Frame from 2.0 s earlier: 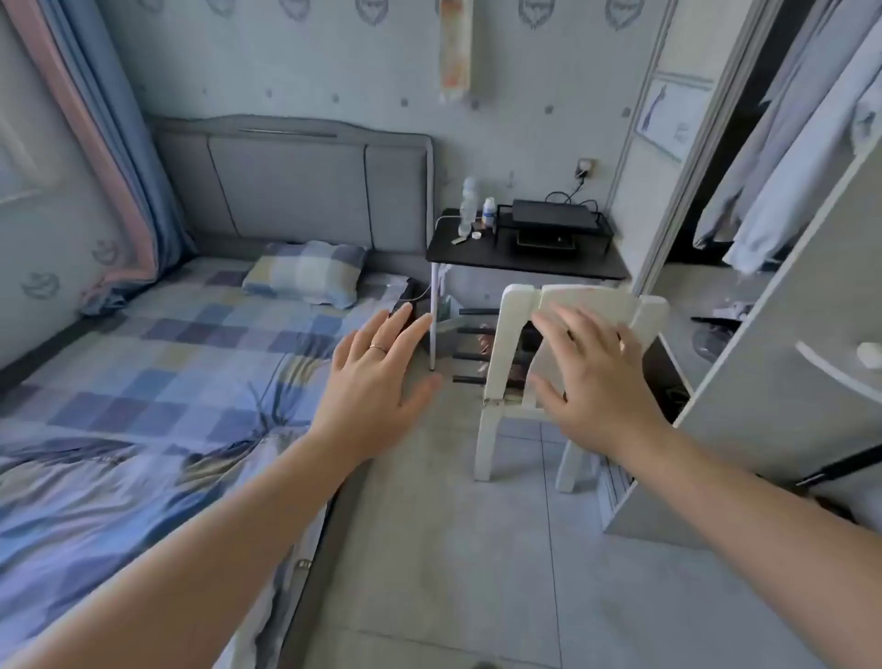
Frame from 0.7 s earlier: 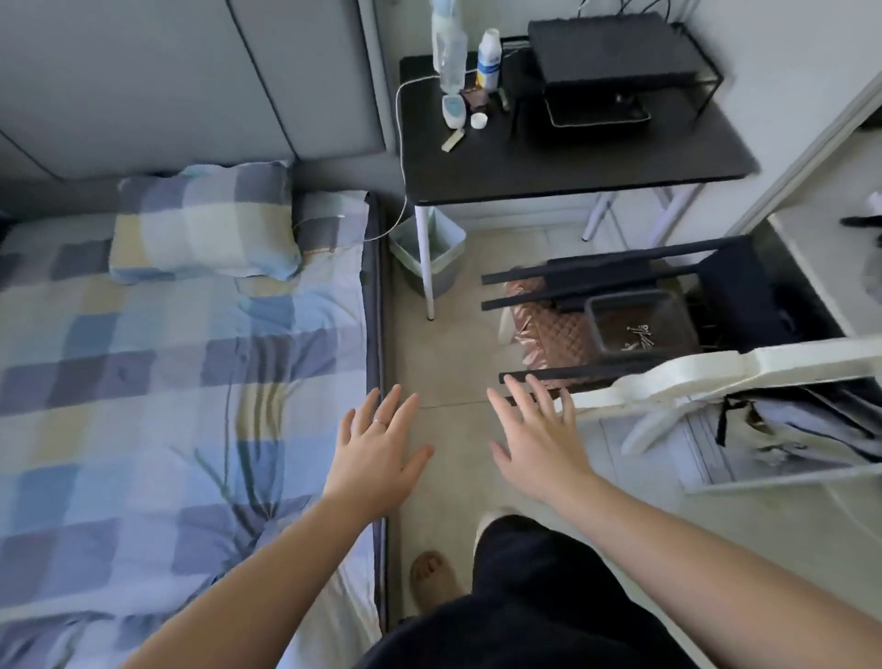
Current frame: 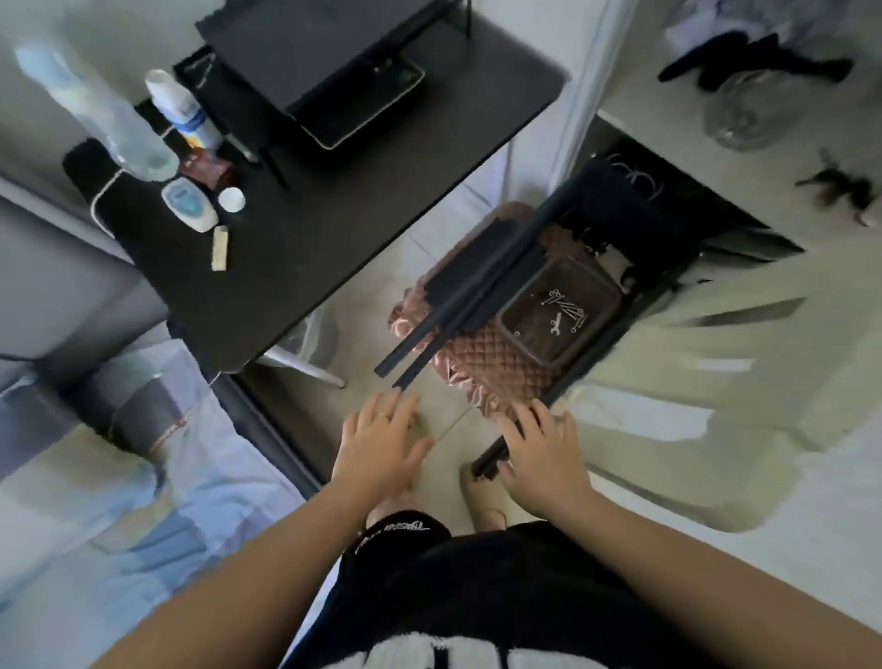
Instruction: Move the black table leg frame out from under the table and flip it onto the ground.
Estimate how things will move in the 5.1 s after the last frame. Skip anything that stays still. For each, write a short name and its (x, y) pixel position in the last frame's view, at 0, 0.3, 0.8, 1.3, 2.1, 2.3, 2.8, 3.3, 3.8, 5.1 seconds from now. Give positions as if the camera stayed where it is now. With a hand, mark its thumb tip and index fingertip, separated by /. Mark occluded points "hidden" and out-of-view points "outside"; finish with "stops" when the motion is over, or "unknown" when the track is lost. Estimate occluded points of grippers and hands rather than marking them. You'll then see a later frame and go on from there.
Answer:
black table leg frame: (551, 301) (551, 301) (556, 293) (579, 265) (736, 77) outside hidden hidden outside outside
left hand: (428, 432)/(414, 390) (411, 385)/(408, 344) (412, 371)/(408, 347) (447, 333)/(430, 338) (425, 300)/(393, 313) (443, 245)/(400, 259) unknown
right hand: (498, 460)/(499, 411) (495, 442)/(520, 409) (467, 439)/(490, 445) (508, 398)/(514, 410) (501, 357)/(490, 390) (543, 302)/(513, 346) unknown

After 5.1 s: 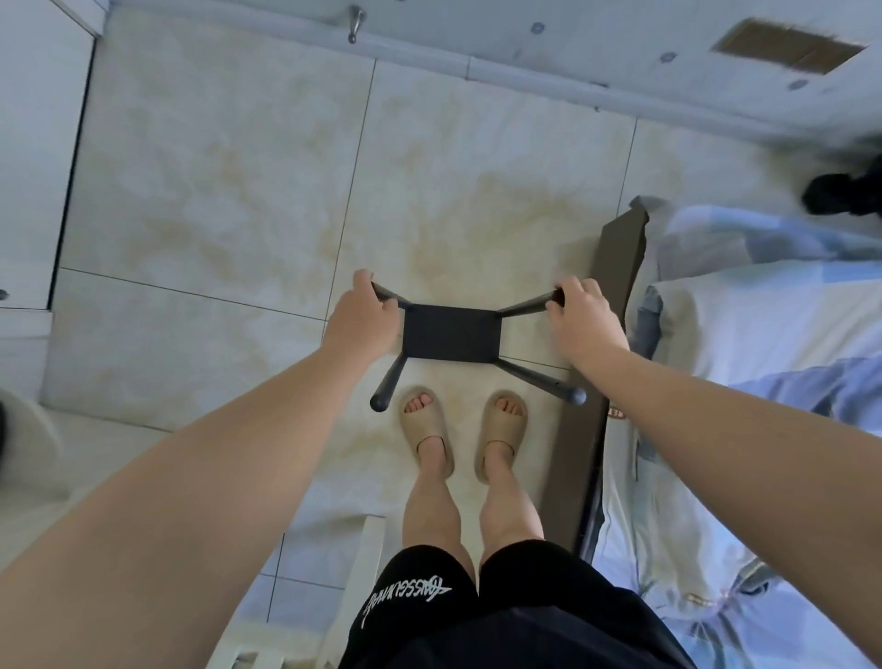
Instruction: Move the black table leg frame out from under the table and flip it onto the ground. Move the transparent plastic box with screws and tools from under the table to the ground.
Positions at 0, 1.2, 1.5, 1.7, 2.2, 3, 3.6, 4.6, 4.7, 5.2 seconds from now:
black table leg frame: (460, 337) (458, 304) stops
left hand: (381, 298)/(367, 274) outside outside outside outside outside outside unknown
right hand: (553, 299)/(558, 291) outside/(404, 587) outside outside outside outside outside unknown

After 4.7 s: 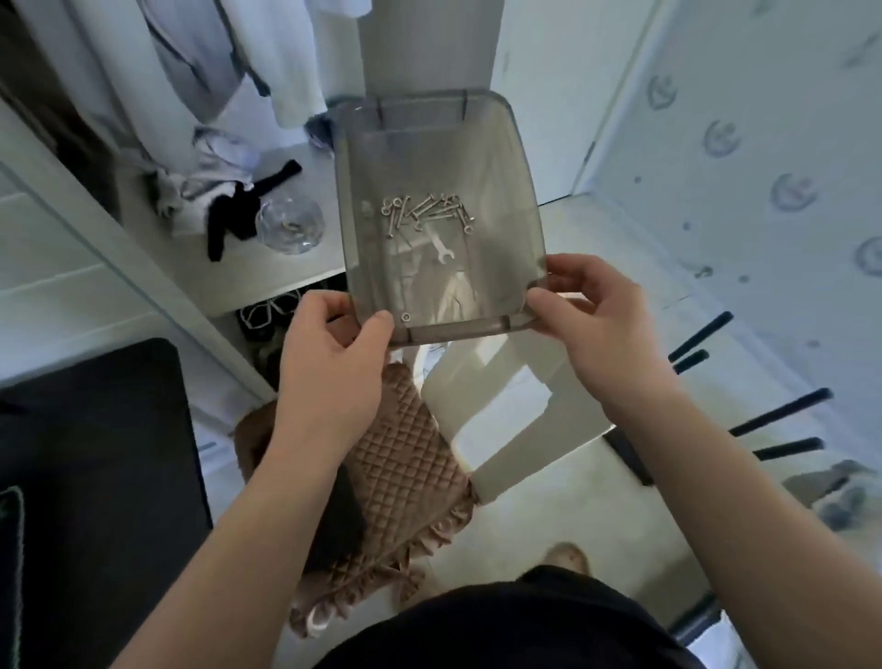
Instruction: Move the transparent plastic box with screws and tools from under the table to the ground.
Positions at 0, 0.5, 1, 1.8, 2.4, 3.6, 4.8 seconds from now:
transparent plastic box with screws and wrench: (438, 218) (797, 284) (868, 466) (721, 506) (624, 494) (620, 500) (620, 500)
left hand: (388, 307)/(375, 303) (712, 328)/(696, 318) (804, 440)/(796, 434) (669, 476)/(684, 474) (591, 473)/(597, 473) (769, 492)/(745, 451) (470, 401)/(424, 351)
right hand: (527, 292)/(536, 263) (859, 377)/(871, 359) outside (768, 554)/(768, 553) (651, 525)/(652, 524) (817, 508)/(818, 479) (524, 402)/(503, 351)

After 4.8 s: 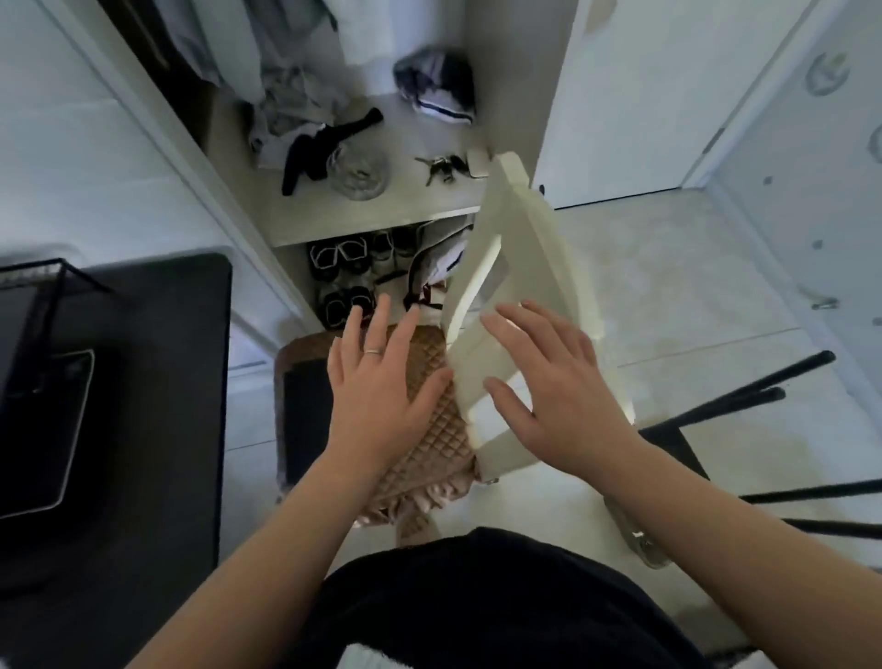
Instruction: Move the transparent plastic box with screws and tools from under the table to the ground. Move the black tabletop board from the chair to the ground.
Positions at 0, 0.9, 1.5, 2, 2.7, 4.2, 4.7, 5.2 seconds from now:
black notched tabletop board: (307, 418) (307, 418) (333, 424) (363, 456) (345, 244) (679, 435) (597, 435) (582, 428)
left hand: (445, 366)/(413, 306) (332, 458)/(299, 450) (322, 453)/(309, 462) (349, 481)/(350, 490) (317, 322)/(312, 312) (663, 444)/(659, 455) (584, 445)/(585, 450) (578, 458)/(571, 446)
right hand: (491, 378)/(488, 321) (363, 457)/(370, 428) (367, 455)/(372, 445) (399, 456)/(402, 452) (425, 316)/(437, 272) (719, 456)/(715, 451) (622, 443)/(620, 441) (607, 449)/(611, 446)

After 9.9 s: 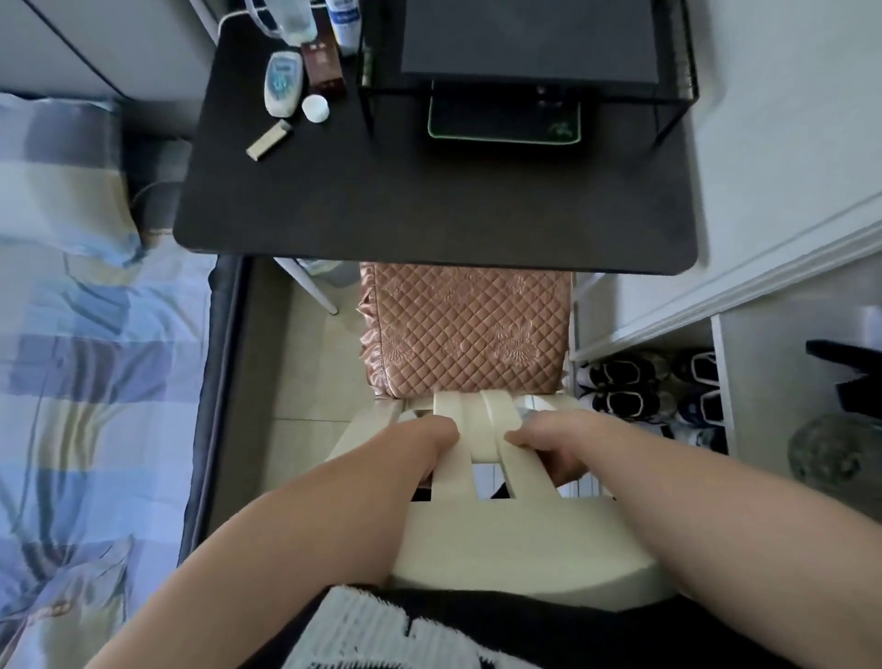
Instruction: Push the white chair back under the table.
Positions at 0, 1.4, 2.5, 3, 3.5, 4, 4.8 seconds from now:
white chair with brown quilted cushion: (475, 403) (501, 301) (455, 293) (455, 293) (455, 293) (455, 293) hidden
left hand: (451, 437)/(452, 442) (478, 277)/(444, 302) (395, 117)/(405, 58) (418, 204)/(476, 123) (533, 534)/(605, 497) (552, 515)/(592, 503) outside
right hand: (509, 441)/(514, 458) (528, 275)/(543, 291) (445, 109)/(494, 46) (429, 271)/(532, 239) (552, 578)/(628, 592) (547, 554)/(584, 577) outside

